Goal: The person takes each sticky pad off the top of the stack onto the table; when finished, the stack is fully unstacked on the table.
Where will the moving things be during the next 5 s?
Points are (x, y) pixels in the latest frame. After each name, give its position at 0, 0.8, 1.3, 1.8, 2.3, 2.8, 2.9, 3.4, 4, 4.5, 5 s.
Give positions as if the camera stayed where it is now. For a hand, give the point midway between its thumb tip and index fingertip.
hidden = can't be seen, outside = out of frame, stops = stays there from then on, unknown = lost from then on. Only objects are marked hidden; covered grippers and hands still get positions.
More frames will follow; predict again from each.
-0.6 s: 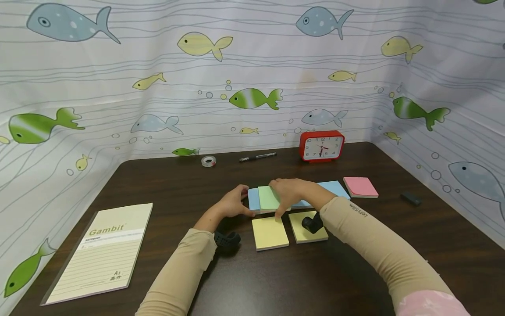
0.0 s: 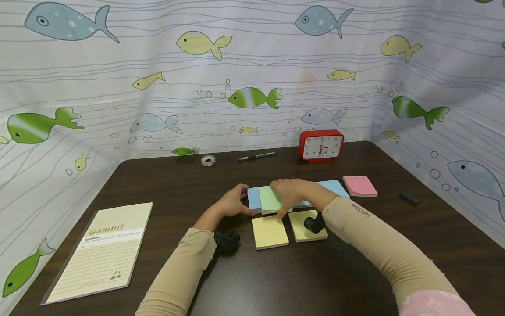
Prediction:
green sticky note pad: (271, 198) (288, 207) (305, 210) (321, 214) (341, 218) (351, 221) stops
right hand: (268, 203) (287, 210) (304, 216) (319, 218) (336, 221) (342, 220) (339, 217) (313, 208) (291, 204) (276, 202) (263, 200)

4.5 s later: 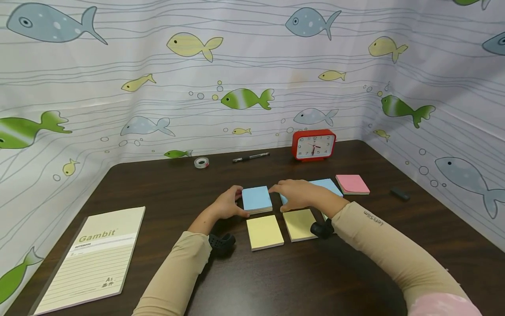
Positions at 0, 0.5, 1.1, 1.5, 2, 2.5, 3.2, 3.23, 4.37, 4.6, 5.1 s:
blue sticky note pad: (256, 198) (256, 198) (254, 199) (253, 199) (253, 199) (256, 197) (268, 200) (269, 200) (301, 206) (306, 206) (316, 206)
right hand: (271, 203) (258, 201) (251, 200) (250, 201) (251, 201) (254, 199) (266, 201) (268, 201) (300, 209) (304, 209) (316, 210)

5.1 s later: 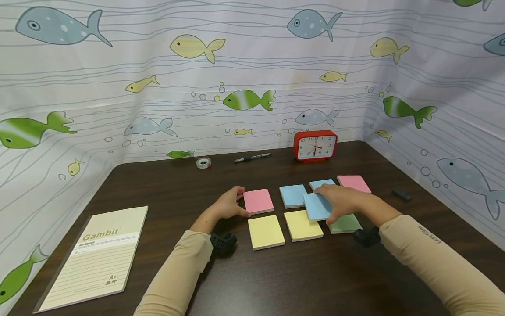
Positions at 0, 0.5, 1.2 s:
blue sticky note pad: (317, 206) (327, 208) (343, 210)
right hand: (317, 210) (326, 211) (342, 213)

